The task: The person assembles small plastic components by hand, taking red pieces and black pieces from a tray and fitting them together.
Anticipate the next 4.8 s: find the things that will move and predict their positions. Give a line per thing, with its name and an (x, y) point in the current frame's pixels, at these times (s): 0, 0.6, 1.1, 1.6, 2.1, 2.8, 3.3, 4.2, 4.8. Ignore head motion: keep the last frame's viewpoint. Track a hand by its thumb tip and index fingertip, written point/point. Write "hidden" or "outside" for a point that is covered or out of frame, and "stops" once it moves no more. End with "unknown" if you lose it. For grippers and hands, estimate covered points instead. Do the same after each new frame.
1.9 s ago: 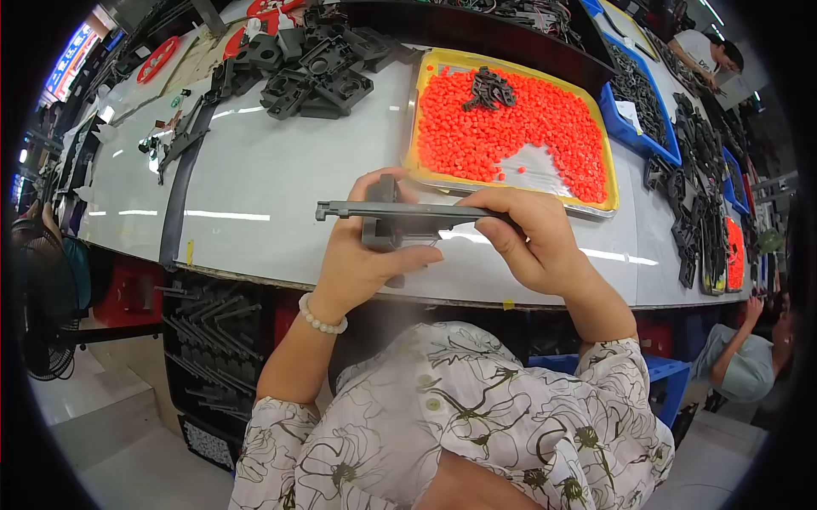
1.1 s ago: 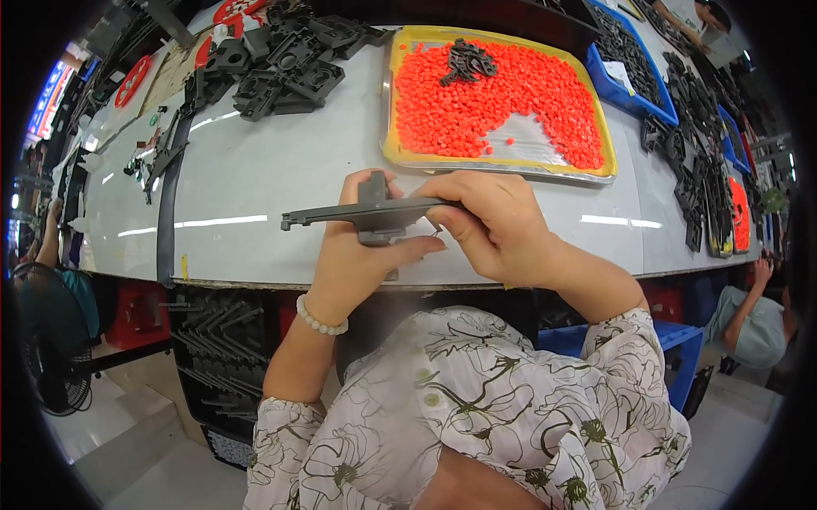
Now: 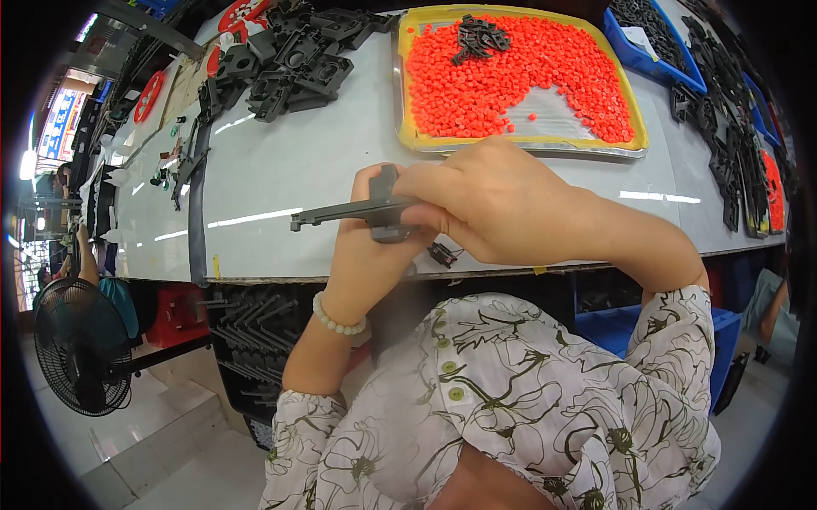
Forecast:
dark gray plastic housing with long arm: (384, 210) (391, 219) (368, 199) (362, 203) (368, 212) (348, 186) (344, 189) (364, 199) (360, 209)
wired green circuit board with speaker: (440, 252) (442, 257) (434, 224) (417, 220) (424, 224) (405, 256) (411, 203) (424, 260) (449, 221)
left hand: (436, 232)/(402, 173) (442, 233)/(404, 178) (405, 236)/(395, 170) (337, 225)/(376, 153) (338, 234)/(379, 153) (361, 194)/(354, 143) (334, 203)/(333, 133) (363, 211)/(370, 145) (375, 228)/(361, 153)
right hand: (421, 223)/(406, 195) (432, 234)/(417, 206) (435, 192)/(413, 151) (425, 253)/(436, 198) (442, 216)/(435, 188) (427, 296)/(402, 287) (426, 243)/(425, 190) (430, 253)/(401, 277) (437, 242)/(438, 202)

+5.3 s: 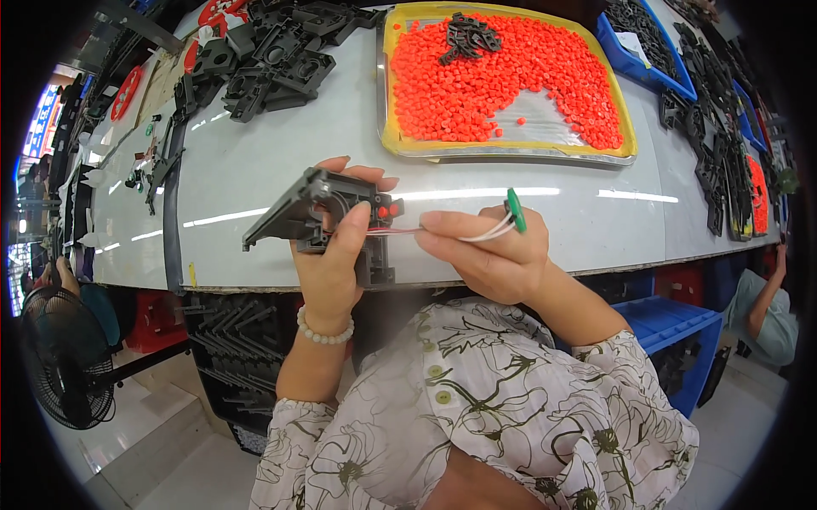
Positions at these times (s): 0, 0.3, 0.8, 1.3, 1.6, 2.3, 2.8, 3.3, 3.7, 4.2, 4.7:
dark gray plastic housing with long arm: (333, 213) (342, 210) (351, 214) (338, 213) (334, 222) (331, 219) (333, 232) (331, 229) (330, 225) (331, 230) (333, 233)
wired green circuit board with speaker: (466, 229) (451, 259) (456, 263) (436, 206) (435, 211) (398, 249) (394, 215) (390, 209) (388, 223) (381, 218) (381, 219)
left hand: (363, 208)/(345, 160) (372, 206)/(354, 154) (377, 213)/(359, 149) (361, 213)/(342, 151) (360, 220)/(337, 158) (355, 210)/(329, 155) (361, 225)/(332, 162) (361, 223)/(331, 160) (354, 212)/(325, 158) (355, 219)/(331, 162) (358, 223)/(332, 166)
right hand: (448, 239)/(429, 233) (477, 249)/(445, 264) (480, 268)/(430, 301) (451, 226)/(428, 197) (447, 217)/(429, 193) (416, 254)/(402, 243) (411, 236)/(394, 196) (414, 225)/(404, 188) (408, 249)/(399, 220) (404, 241)/(398, 209) (408, 239)/(412, 211)

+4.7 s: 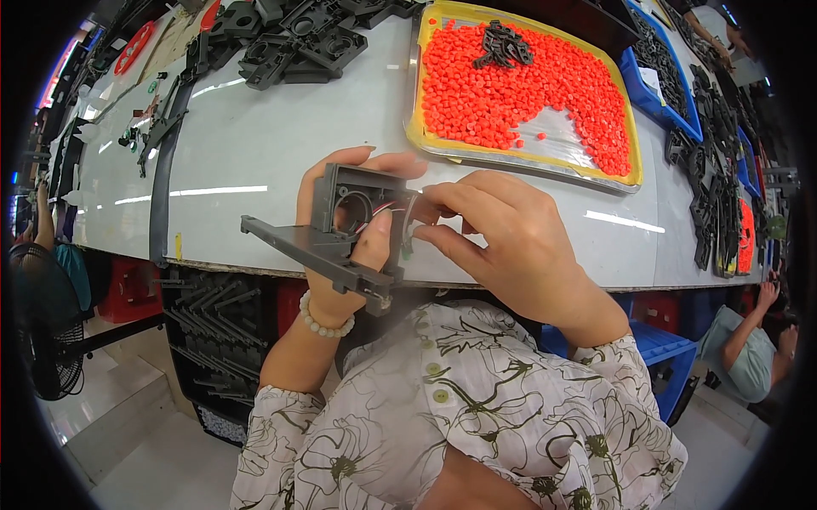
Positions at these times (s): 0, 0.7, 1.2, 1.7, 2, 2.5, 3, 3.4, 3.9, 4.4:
dark gray plastic housing with long arm: (354, 219) (355, 221) (350, 234) (352, 234) (354, 232) (351, 234) (364, 215) (345, 196) (360, 201) (357, 203)
wired green circuit board with speaker: (407, 212) (405, 213) (407, 216) (406, 215) (405, 214) (405, 219) (415, 208) (408, 196) (412, 213) (370, 224)
left hand: (383, 212)/(362, 148) (383, 214)/(360, 145) (376, 225)/(346, 155) (379, 221)/(343, 165) (382, 226)/(351, 169) (381, 224)/(351, 172) (390, 215)/(369, 153) (368, 186)/(347, 134) (373, 222)/(365, 139) (331, 264)/(384, 153)
right hand: (432, 236)/(440, 207) (427, 235)/(434, 208) (423, 238)/(432, 211) (425, 243)/(443, 220) (428, 241)/(448, 225) (427, 246)/(442, 223) (431, 223)/(446, 205) (430, 268)/(434, 248) (433, 307)/(411, 277) (393, 235)/(389, 213)

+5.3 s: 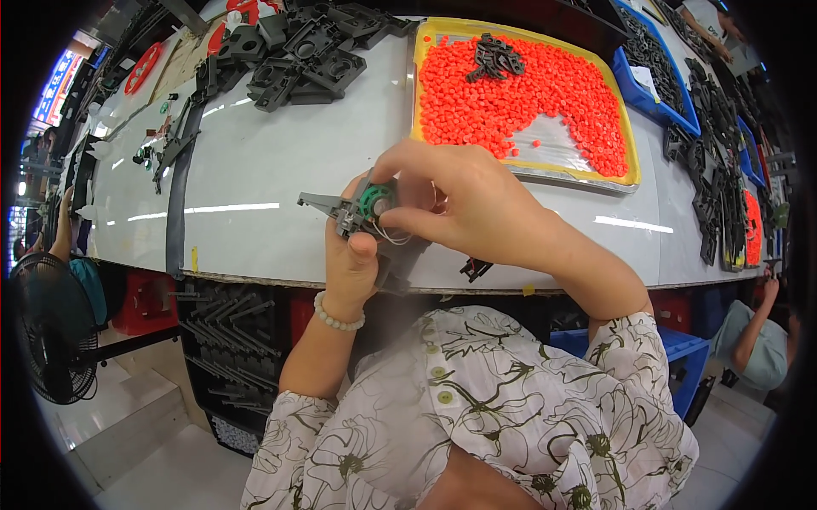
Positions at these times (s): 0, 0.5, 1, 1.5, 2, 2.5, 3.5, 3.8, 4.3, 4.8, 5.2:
dark gray plastic housing with long arm: (364, 214) (358, 207) (363, 210) (356, 201) (358, 205) (364, 206) (383, 220) (389, 220) stops
wired green circuit board with speaker: (378, 207) (383, 231) (374, 212) (362, 195) (367, 200) (397, 199) (411, 218) (416, 220) (418, 223) (415, 222) (400, 215)
left hand: (357, 250)/(388, 167) (348, 232)/(388, 177) (366, 190)/(378, 164) (359, 189)/(365, 164) (360, 185)/(368, 159) (352, 184)/(355, 155) (383, 205)/(375, 164) (394, 204)/(383, 164) (395, 207)/(386, 168) (395, 206)/(386, 170) (401, 208)/(394, 168)
right hand: (399, 219)/(392, 193) (400, 222)/(382, 197) (409, 230)/(409, 213) (392, 232)/(394, 223) (425, 231)/(404, 217) (491, 235)/(491, 223) (426, 254)/(435, 261) (429, 252)/(434, 260) (426, 248)/(411, 233) (426, 254)/(410, 224) (430, 254)/(435, 209)

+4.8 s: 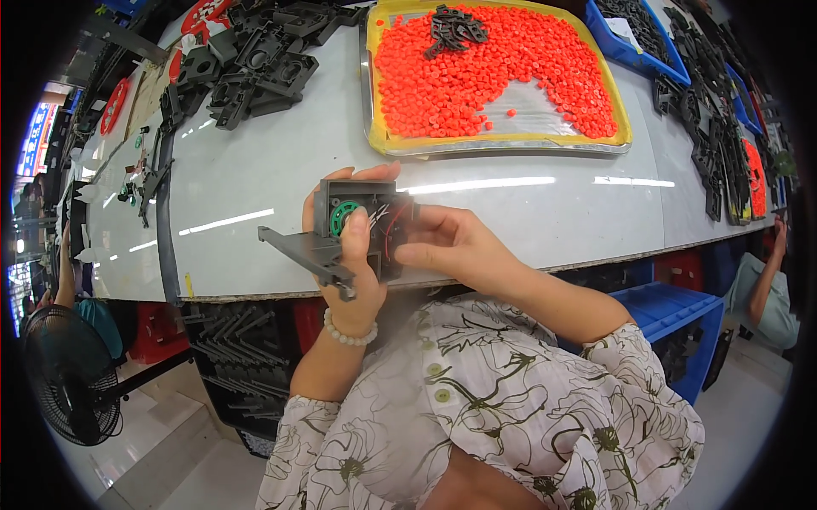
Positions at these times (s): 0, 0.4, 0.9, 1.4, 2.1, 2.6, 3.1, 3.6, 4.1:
dark gray plastic housing with long arm: (356, 226) (357, 224) (369, 217) (375, 210) (400, 199) (390, 214) stops
wired green circuit board with speaker: (386, 219) (366, 215) (376, 210) (387, 206) (416, 198) (399, 213) stops
dark gray plastic cover: hidden hidden hidden hidden hidden (692, 111) (668, 91) (645, 197) (652, 197)
left hand: (358, 208)/(347, 169) (364, 209)/(355, 166) (371, 202)/(359, 163) (371, 191)/(368, 156) (386, 179)/(386, 149) (377, 189)/(385, 161) stops
right hand: (402, 251)/(386, 220) (405, 251)/(402, 203) (420, 223)/(408, 204) (445, 219)/(418, 205) (667, 181)/(666, 157) (683, 146)/(688, 138) (668, 105)/(672, 91) (670, 161)/(665, 156) (658, 195)/(660, 168)

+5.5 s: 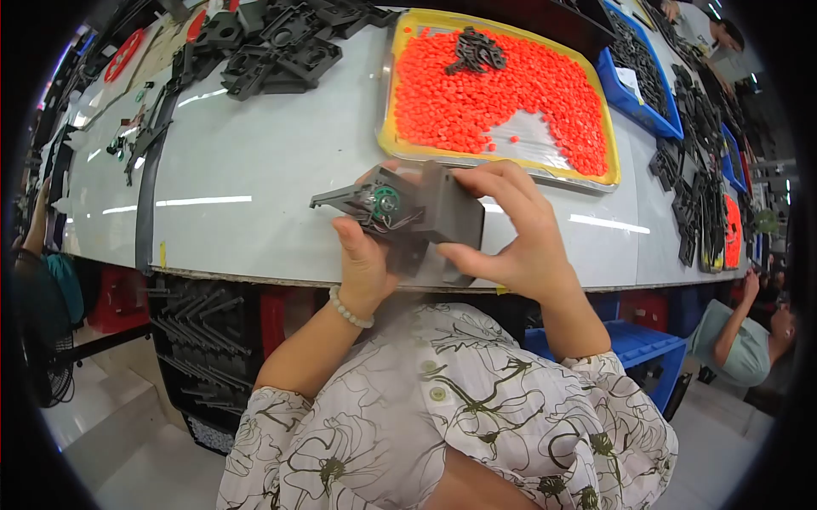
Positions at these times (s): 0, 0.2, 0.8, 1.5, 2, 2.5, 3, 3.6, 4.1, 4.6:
dark gray plastic housing with long arm: (388, 212) (374, 210) (372, 212) (357, 206) (353, 210) (350, 208) (361, 220) (346, 217) (334, 209) (315, 180)
dark gray plastic cover: (452, 212) (421, 220) (416, 222) (403, 225) (404, 222) (399, 222) (409, 224) (398, 225) (388, 220) (369, 194)
left hand: (328, 224)/(393, 166) (326, 237)/(395, 164) (363, 255)/(391, 169) (347, 245)/(382, 167) (341, 249)/(383, 171) (354, 249)/(379, 168) (376, 266)/(383, 171) (363, 256)/(377, 167) (329, 254)/(375, 163) (270, 193)/(362, 160)
right hand: (465, 247)/(475, 178) (424, 251)/(429, 180) (418, 251)/(425, 179) (424, 295)/(447, 180) (423, 294)/(435, 189) (418, 289)/(431, 189) (420, 290)/(438, 189) (420, 294)/(435, 188) (412, 293)/(433, 183) (379, 274)/(418, 158)

